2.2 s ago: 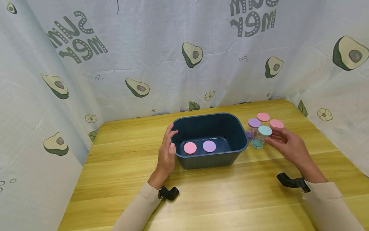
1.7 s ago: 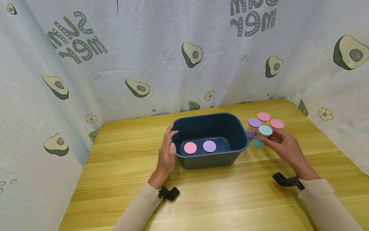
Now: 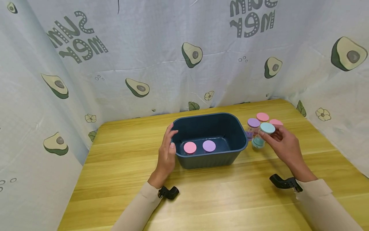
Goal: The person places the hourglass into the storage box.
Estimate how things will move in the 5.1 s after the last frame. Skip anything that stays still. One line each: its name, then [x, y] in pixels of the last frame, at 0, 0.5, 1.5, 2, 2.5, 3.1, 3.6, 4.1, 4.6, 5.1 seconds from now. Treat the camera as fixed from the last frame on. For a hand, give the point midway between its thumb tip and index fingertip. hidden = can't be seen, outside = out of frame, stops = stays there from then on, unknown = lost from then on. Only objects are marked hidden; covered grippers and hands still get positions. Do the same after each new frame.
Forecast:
light blue hourglass: [262, 135] [262, 133] [263, 128] [261, 125] [254, 125] [247, 125] [239, 126] [233, 130] [231, 133] [229, 136]
right hand: [273, 130] [272, 127] [273, 123] [271, 121] [264, 121] [256, 120] [248, 119] [240, 123] [237, 127] [237, 130]

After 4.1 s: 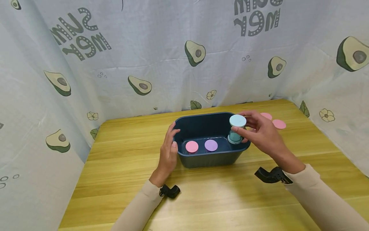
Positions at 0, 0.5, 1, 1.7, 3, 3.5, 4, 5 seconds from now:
light blue hourglass: [236, 129] [234, 132] [232, 135] [229, 139] [226, 143] [227, 145] stops
right hand: [244, 123] [240, 126] [240, 130] [237, 136] [235, 141] [236, 144] [235, 145] [232, 140]

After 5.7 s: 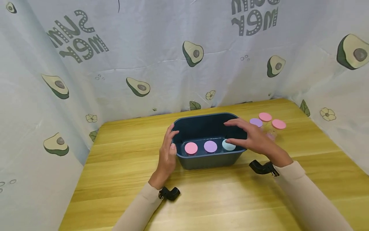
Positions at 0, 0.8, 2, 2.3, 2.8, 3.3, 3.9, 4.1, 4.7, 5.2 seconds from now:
right hand: [234, 134] [246, 127] [277, 116] [280, 116] [285, 116] [286, 118] [284, 121] [284, 122] stops

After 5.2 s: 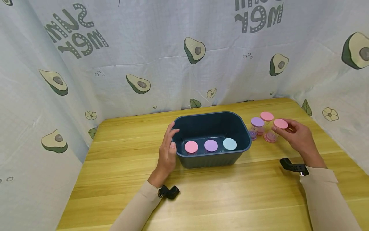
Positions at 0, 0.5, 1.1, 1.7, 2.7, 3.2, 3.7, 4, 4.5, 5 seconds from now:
pink hourglass: [276, 130] [276, 130] [277, 129] [278, 126] [275, 124] [271, 123] [265, 123] [261, 121] [258, 114] [250, 111]
right hand: [286, 125] [287, 124] [289, 122] [289, 120] [287, 117] [280, 116] [274, 115] [271, 114] [267, 106] [259, 103]

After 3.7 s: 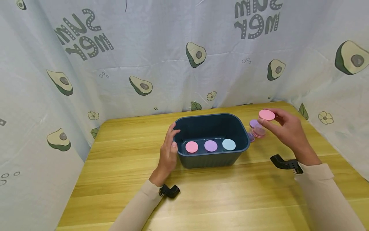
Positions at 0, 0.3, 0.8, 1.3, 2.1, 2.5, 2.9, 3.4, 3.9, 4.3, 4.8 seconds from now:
pink hourglass: [262, 124] [259, 122] [256, 115] [248, 112] [228, 116] [215, 120] [205, 125] [198, 128] [194, 130] [193, 131] [192, 134]
right hand: [271, 117] [268, 115] [265, 108] [257, 105] [235, 107] [221, 112] [209, 119] [201, 123] [199, 124] [198, 127] [197, 131]

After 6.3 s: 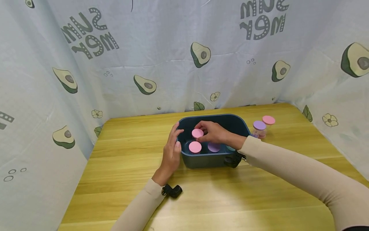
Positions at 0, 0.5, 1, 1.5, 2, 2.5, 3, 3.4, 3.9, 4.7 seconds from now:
right hand: [202, 136] [202, 135] [201, 133] [202, 128] [213, 123] [233, 118] [243, 118] [255, 118] [268, 120] [276, 123]

